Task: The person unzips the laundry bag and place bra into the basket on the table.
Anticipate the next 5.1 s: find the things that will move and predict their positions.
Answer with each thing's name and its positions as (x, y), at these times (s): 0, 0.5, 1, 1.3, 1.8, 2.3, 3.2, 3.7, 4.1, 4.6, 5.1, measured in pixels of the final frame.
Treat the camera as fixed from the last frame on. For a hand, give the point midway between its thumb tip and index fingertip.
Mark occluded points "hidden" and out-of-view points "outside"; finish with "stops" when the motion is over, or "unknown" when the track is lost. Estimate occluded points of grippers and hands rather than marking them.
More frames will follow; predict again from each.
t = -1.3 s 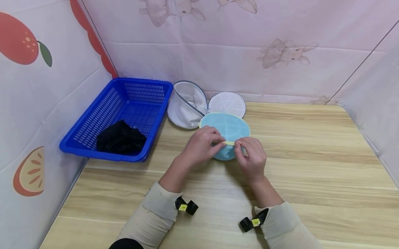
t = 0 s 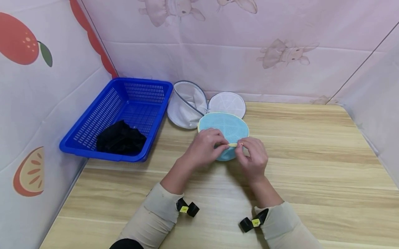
left hand: (226, 146) (223, 144) (229, 147) (228, 146) (227, 147) (224, 144) (213, 138) (213, 138) (218, 140) (229, 147) (228, 147)

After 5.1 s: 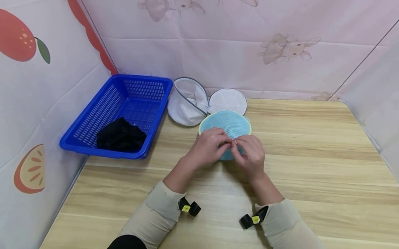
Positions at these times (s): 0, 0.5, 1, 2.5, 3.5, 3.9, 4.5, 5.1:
left hand: (229, 144) (227, 144) (224, 141) (225, 141) (228, 142) (227, 142) (222, 139) (224, 140)

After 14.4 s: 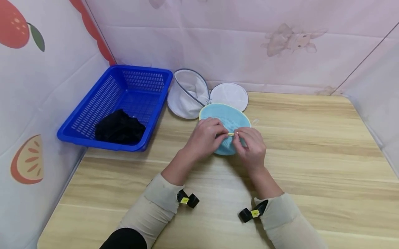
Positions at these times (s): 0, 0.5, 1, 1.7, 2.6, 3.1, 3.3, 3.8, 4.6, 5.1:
left hand: (225, 136) (224, 134) (221, 132) (230, 136) (226, 134) (229, 135) (228, 135) (229, 137) (197, 121) (195, 121)
right hand: (232, 133) (235, 131) (234, 132) (233, 134) (235, 133) (233, 134) (236, 133) (239, 131) (244, 129) (245, 130)

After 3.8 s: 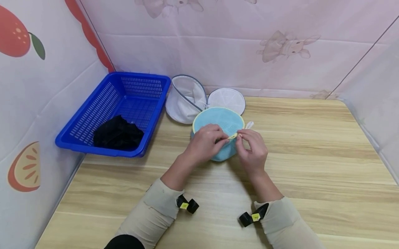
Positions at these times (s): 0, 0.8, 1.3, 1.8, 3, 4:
left hand: (226, 140) (195, 125) (192, 125) (191, 120) (203, 118) (215, 127)
right hand: (236, 135) (241, 133) (242, 133) (243, 133) (235, 135) (224, 140)

